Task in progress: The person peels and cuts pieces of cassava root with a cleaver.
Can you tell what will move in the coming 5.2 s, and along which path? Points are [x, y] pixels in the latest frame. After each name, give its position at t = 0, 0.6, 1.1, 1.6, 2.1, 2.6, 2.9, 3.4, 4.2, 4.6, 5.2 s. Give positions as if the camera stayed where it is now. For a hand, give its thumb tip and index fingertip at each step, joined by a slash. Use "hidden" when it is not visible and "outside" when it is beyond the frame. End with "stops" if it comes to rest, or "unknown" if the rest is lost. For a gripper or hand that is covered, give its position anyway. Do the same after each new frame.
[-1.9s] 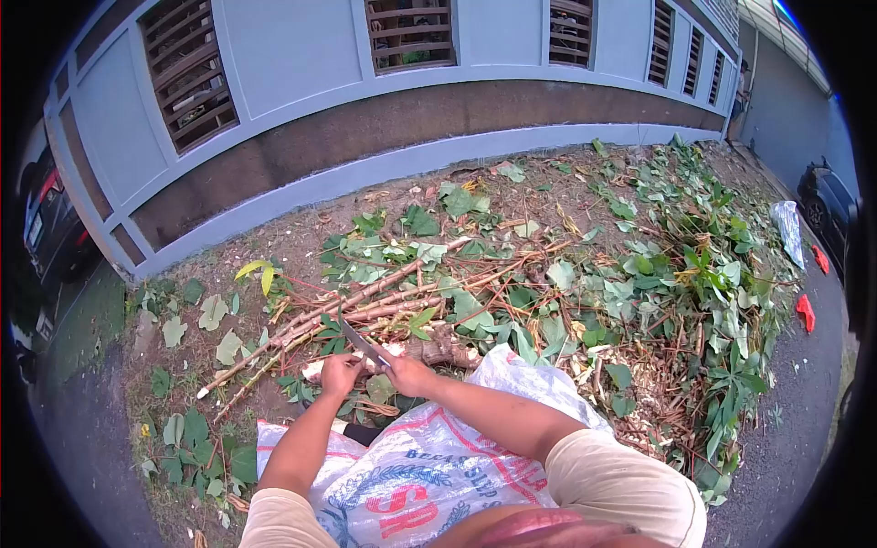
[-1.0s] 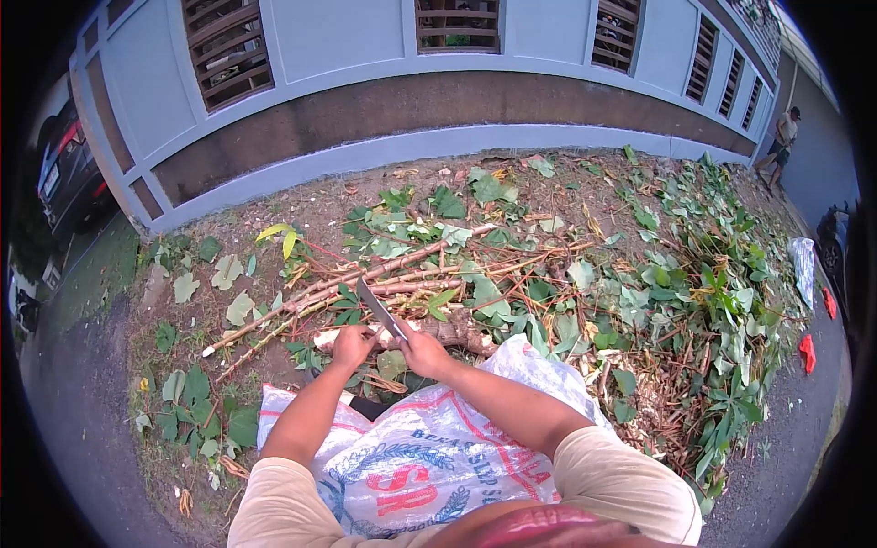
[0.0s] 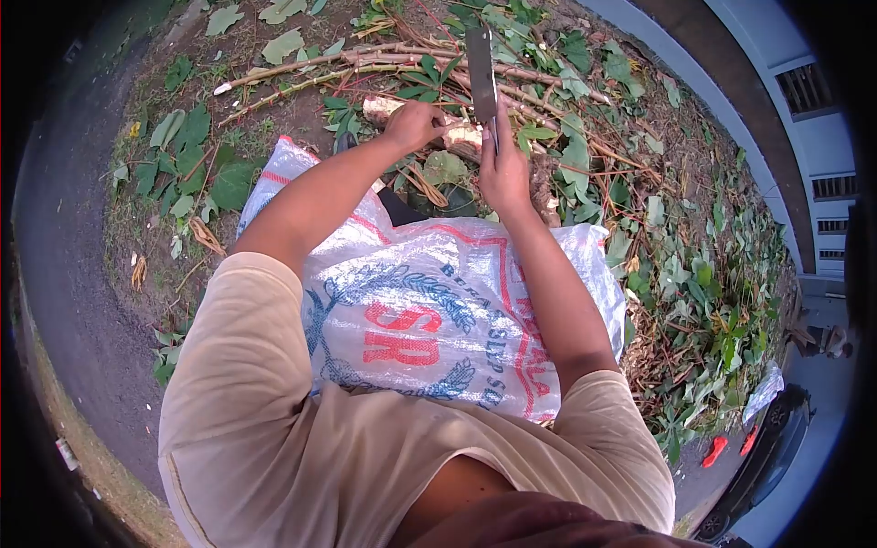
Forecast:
steel cleaver: [481, 75] [509, 85] [472, 116] [487, 128] [548, 110] [571, 104] [581, 121] [617, 121] [491, 131] [541, 92] [534, 91]
short cassava stem stub: [452, 125] [454, 125] [450, 122] [420, 89] hidden hidden hidden hidden hidden hidden hidden
thin greenish cassava stem: hidden hidden hidden hidden hidden hidden hidden [503, 108] [423, 116] [439, 129] [444, 131]
left hand: [444, 132]/[441, 126] [446, 131]/[444, 125] [448, 127]/[445, 119] [423, 96]/[419, 92] [460, 102]/[472, 86] [465, 80]/[470, 76] [485, 101]/[491, 84] [498, 108]/[503, 93] [398, 136]/[393, 134] [417, 147]/[408, 135] [419, 141]/[414, 135]
right hand: [486, 136]/[504, 101] [510, 133]/[523, 108] [489, 149]/[496, 120] [503, 160]/[511, 131] [561, 148]/[564, 127] [581, 147]/[585, 127] [590, 157]/[594, 135] [611, 155]/[619, 137] [511, 163]/[511, 140] [545, 128]/[558, 99] [550, 129]/[554, 111]

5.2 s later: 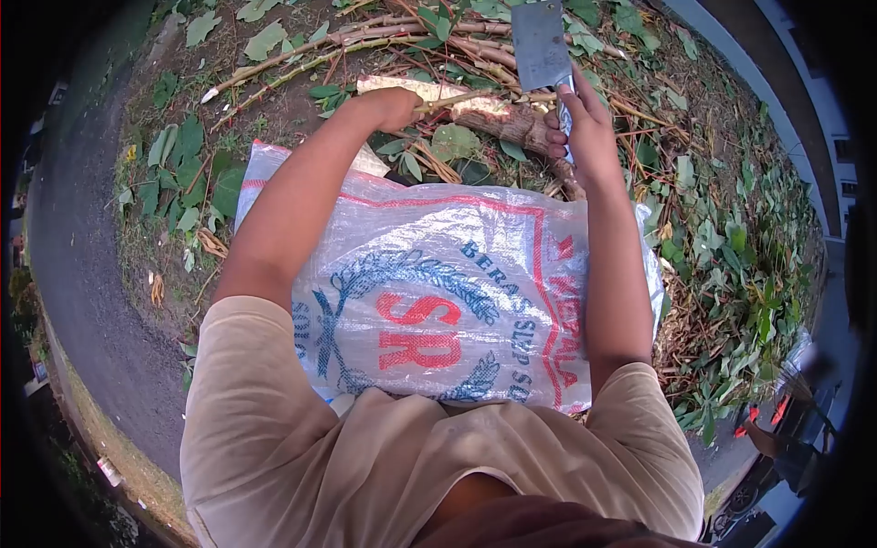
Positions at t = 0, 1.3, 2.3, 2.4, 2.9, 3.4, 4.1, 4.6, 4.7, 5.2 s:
steel cleaver: [540, 47] [536, 64] [479, 91] [481, 89] [471, 91] [573, 12] [601, 17] [521, 55] [599, 3] [563, 3]
thin greenish cassava stem: [447, 101] [453, 98] [438, 99] [439, 98] [449, 102] [463, 96] stops
left hand: [420, 116]/[414, 110] [418, 98]/[413, 96] [414, 103]/[411, 107] [413, 102]/[410, 105] [420, 105]/[419, 96] [430, 99]/[427, 92] [428, 99]/[425, 94] [432, 98]/[431, 88] [432, 99]/[430, 89] [441, 99]/[433, 88]
right hand: [564, 89]/[566, 68] [552, 97]/[551, 76] [498, 124]/[501, 101] [505, 121]/[504, 99] [491, 134]/[497, 106] [558, 79]/[547, 78] [575, 77]/[560, 77] [534, 102]/[527, 116] [589, 65]/[574, 69] [549, 77]/[545, 88]

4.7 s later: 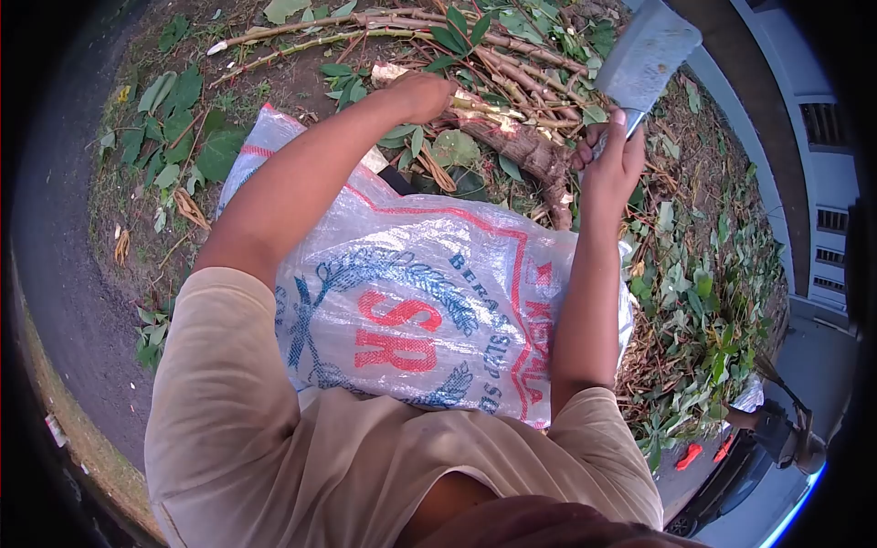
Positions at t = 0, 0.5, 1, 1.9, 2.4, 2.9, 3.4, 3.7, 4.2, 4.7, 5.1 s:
steel cleaver: [645, 58] [609, 47] [626, 41] [549, 65] [521, 103] [710, 159] [715, 180] [715, 172] [613, 76] [516, 98] [520, 97]
thin greenish cassava stem: [480, 107] [480, 105] [475, 109] [471, 107] [468, 107] [470, 54] hidden hidden hidden hidden hidden
thin brown cassava stem: hidden hidden hidden hidden hidden hidden [575, 127] [559, 130] [486, 113] [466, 107] [460, 107]
left hand: [447, 102]/[446, 92] [456, 105]/[451, 92] [449, 117]/[447, 102] [461, 118]/[441, 111] [461, 107]/[444, 107] [456, 59]/[449, 58] [561, 131]/[560, 117] [572, 119]/[569, 107] [453, 117]/[464, 105] [445, 113]/[431, 96] [444, 105]/[428, 115]
right hand: [619, 111]/[602, 110] [576, 111]/[568, 120] [599, 103]/[591, 103] [535, 121]/[535, 124] [528, 131]/[517, 139] [706, 171]/[695, 161] [704, 180]/[696, 182] [701, 173]/[693, 175] [591, 130]/[590, 122] [514, 147]/[519, 145] [518, 145]/[521, 144]

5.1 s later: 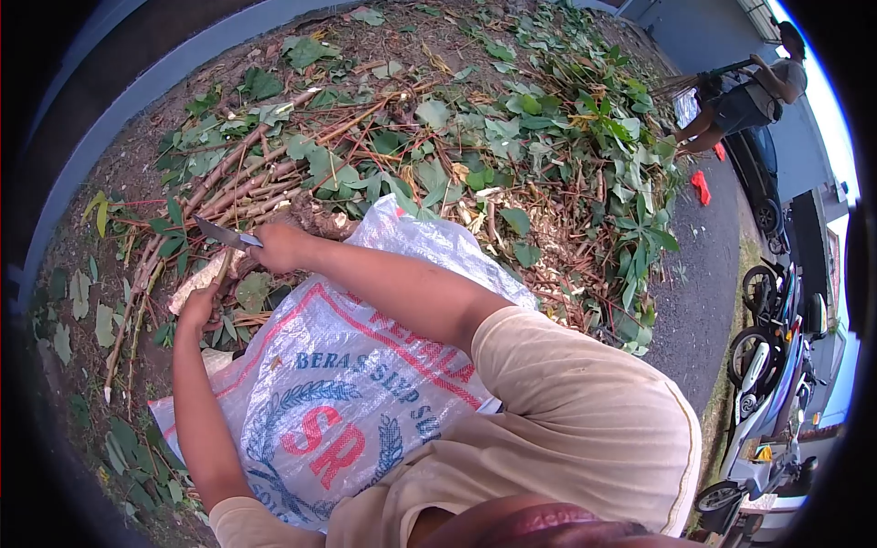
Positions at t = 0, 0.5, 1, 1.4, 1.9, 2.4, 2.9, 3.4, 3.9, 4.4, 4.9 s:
steel cleaver: [219, 233] [197, 219] [182, 146] [222, 236] [219, 245] [178, 171] [227, 238] [196, 209] [213, 190] [229, 232] [217, 242]
thin brown cassava stem: [223, 269] [227, 257] [226, 253] [225, 256] [222, 258] [229, 249] [222, 257] [227, 248] [230, 250] [227, 259] [225, 257]
left hand: [215, 281]/[218, 296] [218, 272]/[221, 296] [221, 271]/[218, 294] [220, 282]/[219, 287] [217, 282]/[213, 283] [218, 286]/[217, 279] [216, 281]/[207, 274] [219, 270]/[213, 274] [216, 279]/[212, 277] [218, 276]/[215, 270] [217, 278]/[214, 270]
right hand: [252, 256]/[259, 248] [239, 253]/[246, 243] [211, 220]/[213, 217] [255, 248]/[264, 236] [254, 253]/[258, 240] [218, 205]/[220, 211] [251, 241]/[261, 255] [237, 233]/[252, 234] [240, 211]/[246, 226] [255, 233]/[261, 254] [242, 250]/[252, 236]

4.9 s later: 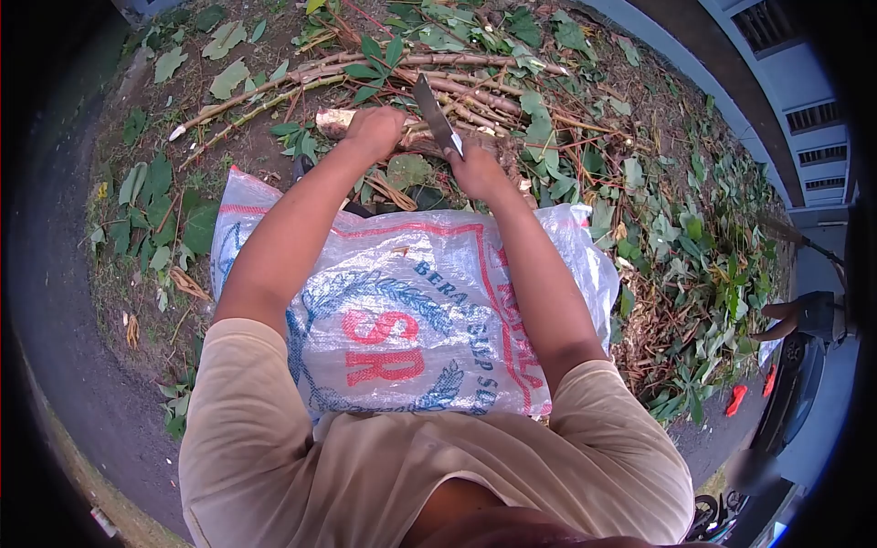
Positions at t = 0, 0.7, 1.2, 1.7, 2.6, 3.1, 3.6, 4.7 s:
steel cleaver: [433, 110] [423, 105] [476, 44] [432, 112] [448, 119] [504, 67] [513, 65] [501, 116]
left hand: [394, 135]/[396, 126] [400, 136]/[397, 124] [399, 136]/[398, 130] [402, 137]/[401, 131] [408, 122]/[401, 113] [320, 118]/[316, 117] [317, 134]/[311, 132] [621, 68]/[586, 60]
right hand: [452, 137]/[463, 134] [440, 146]/[450, 139] [475, 99]/[475, 111] [442, 151]/[447, 165] [466, 147]/[476, 153] [519, 107]/[507, 119] [530, 101]/[513, 109] [483, 112]/[463, 124]

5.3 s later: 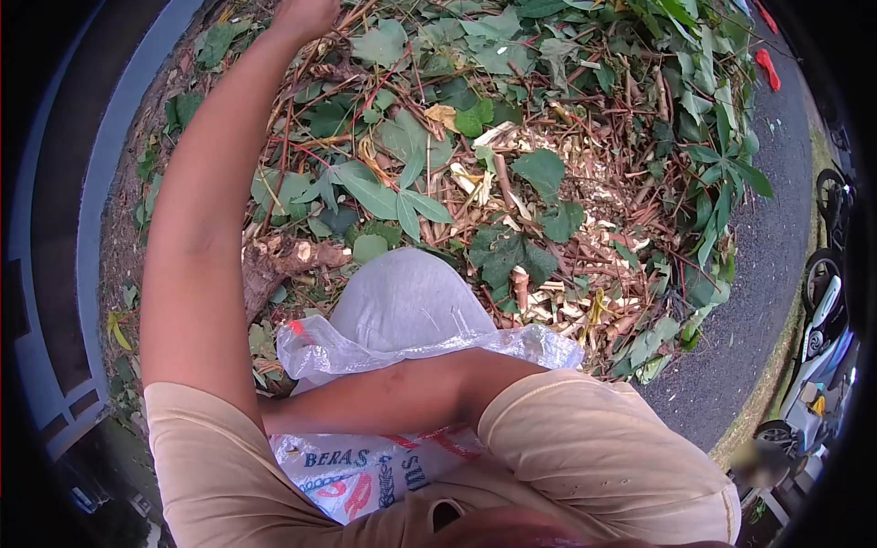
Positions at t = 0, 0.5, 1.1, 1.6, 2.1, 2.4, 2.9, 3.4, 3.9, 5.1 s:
steel cleaver: [260, 384] [237, 373] [208, 359] [203, 362] [190, 339] [173, 298] [184, 334] [151, 361] [188, 332] [169, 344]
knobby cassava root piece: hidden [326, 47] hidden hidden hidden [148, 356] [196, 360] [208, 365] [214, 388] [183, 374]
left hand: outside [312, 12]/[304, 9] [165, 40]/[185, 5] [116, 59]/[153, 32] unknown
right hand: [212, 430]/[199, 417] [218, 423]/[222, 411] [226, 405]/[234, 404] [227, 411]/[231, 406] [201, 378]/[216, 381] [191, 337]/[195, 330] [218, 355]/[223, 354] [188, 377]/[211, 379] [201, 334]/[219, 348] [196, 359]/[215, 363]

